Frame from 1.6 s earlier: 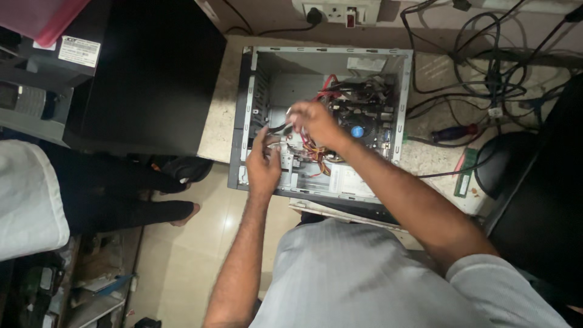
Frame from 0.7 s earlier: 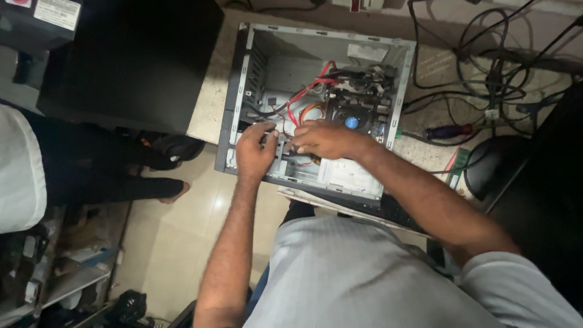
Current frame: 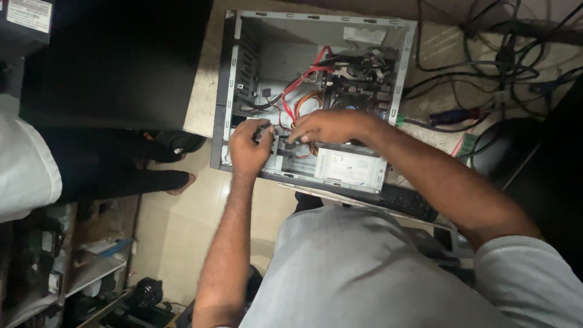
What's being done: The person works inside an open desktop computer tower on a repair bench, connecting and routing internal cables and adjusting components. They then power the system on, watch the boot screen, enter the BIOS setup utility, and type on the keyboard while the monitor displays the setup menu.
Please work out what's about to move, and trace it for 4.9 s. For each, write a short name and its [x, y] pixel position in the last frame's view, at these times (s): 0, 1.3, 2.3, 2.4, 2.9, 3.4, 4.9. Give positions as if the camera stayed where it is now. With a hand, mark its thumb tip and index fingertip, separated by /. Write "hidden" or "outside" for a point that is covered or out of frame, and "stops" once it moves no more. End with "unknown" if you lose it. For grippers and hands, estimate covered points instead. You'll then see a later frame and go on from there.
bundle of orange, yellow and red power wires: [308, 141] [316, 130] [320, 124] [322, 127] [324, 117] [323, 122] [291, 129]
left hand: [270, 128]/[266, 122] [296, 131]/[291, 114] [292, 120]/[290, 116] [290, 118]/[292, 113] [299, 118]/[300, 112] [290, 118]/[289, 114] [266, 122]/[260, 117]
right hand: [302, 142]/[289, 144] [303, 121]/[298, 124] [304, 118]/[295, 114] [305, 122]/[298, 117] [332, 143]/[324, 142] [320, 109]/[318, 105] [288, 103]/[289, 104]

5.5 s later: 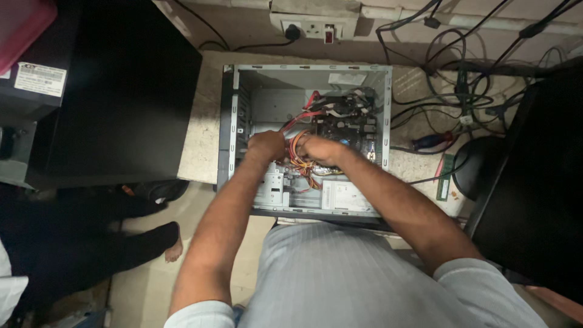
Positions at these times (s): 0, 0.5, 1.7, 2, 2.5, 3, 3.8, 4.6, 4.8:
bundle of orange, yellow and red power wires: [302, 164] [308, 170] [313, 172] [313, 167] [322, 172] [329, 175] [332, 173] [326, 167] [330, 166]
left hand: [286, 158]/[281, 147] [295, 158]/[290, 154] [299, 153]/[292, 151] [319, 189]/[320, 186] [338, 210]/[335, 209] [347, 203]/[343, 201] [351, 195]/[344, 191] [342, 196]/[339, 194] [351, 194]/[345, 193]
right hand: [289, 155]/[278, 153] [308, 162]/[295, 166] [316, 168]/[304, 163] [311, 166]/[303, 168] [319, 170]/[320, 169] [328, 173]/[329, 173] [325, 178]/[329, 171] [339, 160]/[323, 157] [348, 153]/[339, 149]

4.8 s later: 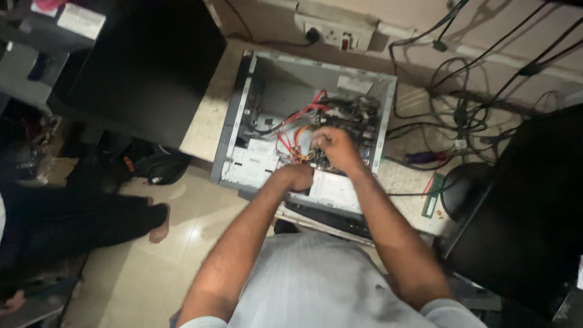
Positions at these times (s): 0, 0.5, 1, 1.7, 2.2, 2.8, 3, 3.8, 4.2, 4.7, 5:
bundle of orange, yellow and red power wires: [301, 152] [303, 138] [296, 143] [298, 145] [303, 135] [308, 131] [306, 127] [302, 130] [299, 131] [280, 130] [268, 126]
left hand: [314, 180]/[311, 180] [305, 165]/[305, 164] [301, 172]/[301, 171] [280, 143]/[274, 132] [250, 118]/[239, 111] [257, 110]/[244, 103] [254, 110]/[242, 102] [250, 110]/[238, 103] [248, 111]/[234, 103] [235, 117]/[217, 104] [227, 121]/[208, 104]
right hand: [315, 138]/[308, 134] [321, 132]/[314, 128] [305, 152]/[300, 147] [295, 161]/[293, 157] [304, 168]/[304, 168] [308, 160]/[308, 159] [304, 154]/[304, 155] [300, 159]/[288, 155] [298, 157]/[297, 158] [273, 154]/[277, 157] [265, 153]/[270, 153]

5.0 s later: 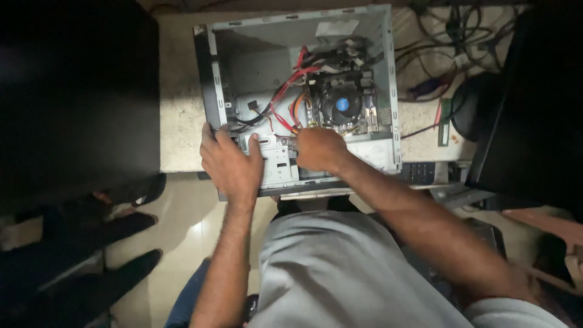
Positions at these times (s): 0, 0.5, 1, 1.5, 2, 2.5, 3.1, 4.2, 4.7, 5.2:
bundle of orange, yellow and red power wires: [299, 124] [296, 132] [288, 132] [288, 130] [295, 131] [299, 127] [292, 127] [272, 131] [269, 135] [271, 135]
left hand: [254, 139]/[223, 127] [253, 148]/[230, 133] [250, 155]/[232, 142] [246, 156]/[228, 142] [234, 157]/[215, 141] [229, 164]/[210, 146] [231, 166]/[214, 150] [263, 154]/[249, 137] [259, 151]/[246, 137] [254, 155]/[240, 140]
right hand: [308, 158]/[311, 154] [305, 164]/[304, 160] [300, 167]/[299, 165] [294, 166]/[297, 165] [289, 164]/[292, 165] [284, 158]/[288, 162] [283, 166]/[282, 167] [291, 156]/[293, 158] [292, 161]/[291, 161] [289, 162]/[292, 162]

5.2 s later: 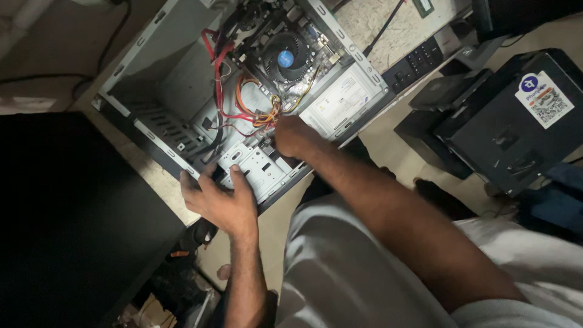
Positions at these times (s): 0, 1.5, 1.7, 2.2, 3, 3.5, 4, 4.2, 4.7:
bundle of orange, yellow and red power wires: [264, 116] [263, 115] [290, 87] stops
black internal cable bundle: [237, 29] [237, 29] [237, 29] [237, 29] [237, 29] [237, 29] outside outside outside
red SATA cable: [217, 59] [217, 59] [217, 59] [217, 59] [217, 59] [217, 59] [225, 58] [228, 57] [224, 47]
left hand: [236, 170]/[213, 167] [225, 174]/[200, 171] [221, 179]/[196, 176] [231, 173]/[205, 173] [257, 118]/[231, 123] [310, 18]/[300, 10] outside outside outside
right hand: [285, 140]/[288, 138] [270, 138]/[271, 140] [246, 146]/[237, 136] outside outside outside outside outside outside

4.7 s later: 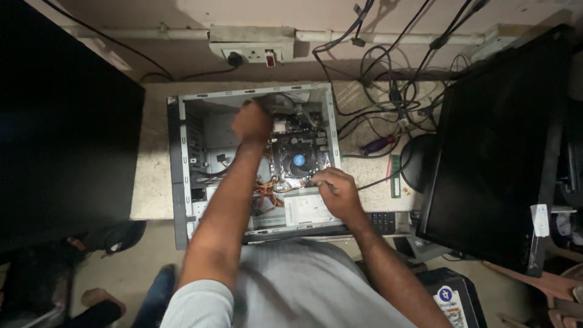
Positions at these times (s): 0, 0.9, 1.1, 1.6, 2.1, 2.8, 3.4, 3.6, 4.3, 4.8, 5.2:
black internal cable bundle: [273, 98] [291, 99] [289, 99] [277, 87] [269, 80] [292, 89] [290, 91] [289, 93] [290, 93] hidden hidden
red SATA cable: [245, 138] [249, 125] stops
thin dark screwdriver: [329, 186] [333, 185] [333, 181] [328, 169] [322, 155] [315, 140] [314, 144] [314, 144] [313, 145] stops
left hand: [264, 112]/[261, 111] [311, 118]/[313, 114] [311, 113]/[310, 111] [288, 98]/[293, 87] [289, 99]/[294, 89] [293, 97]/[297, 86] [288, 95]/[295, 86] [289, 96]/[294, 88] [290, 96]/[295, 90] [288, 97]/[293, 89] [289, 102]/[296, 93]
right hand: [323, 183]/[314, 179] [327, 183]/[319, 179] [327, 180]/[318, 176] [322, 167]/[314, 162] [315, 148]/[310, 146] [322, 151]/[319, 150] [323, 155]/[319, 153] [324, 155]/[319, 153] [322, 156]/[319, 155] stops

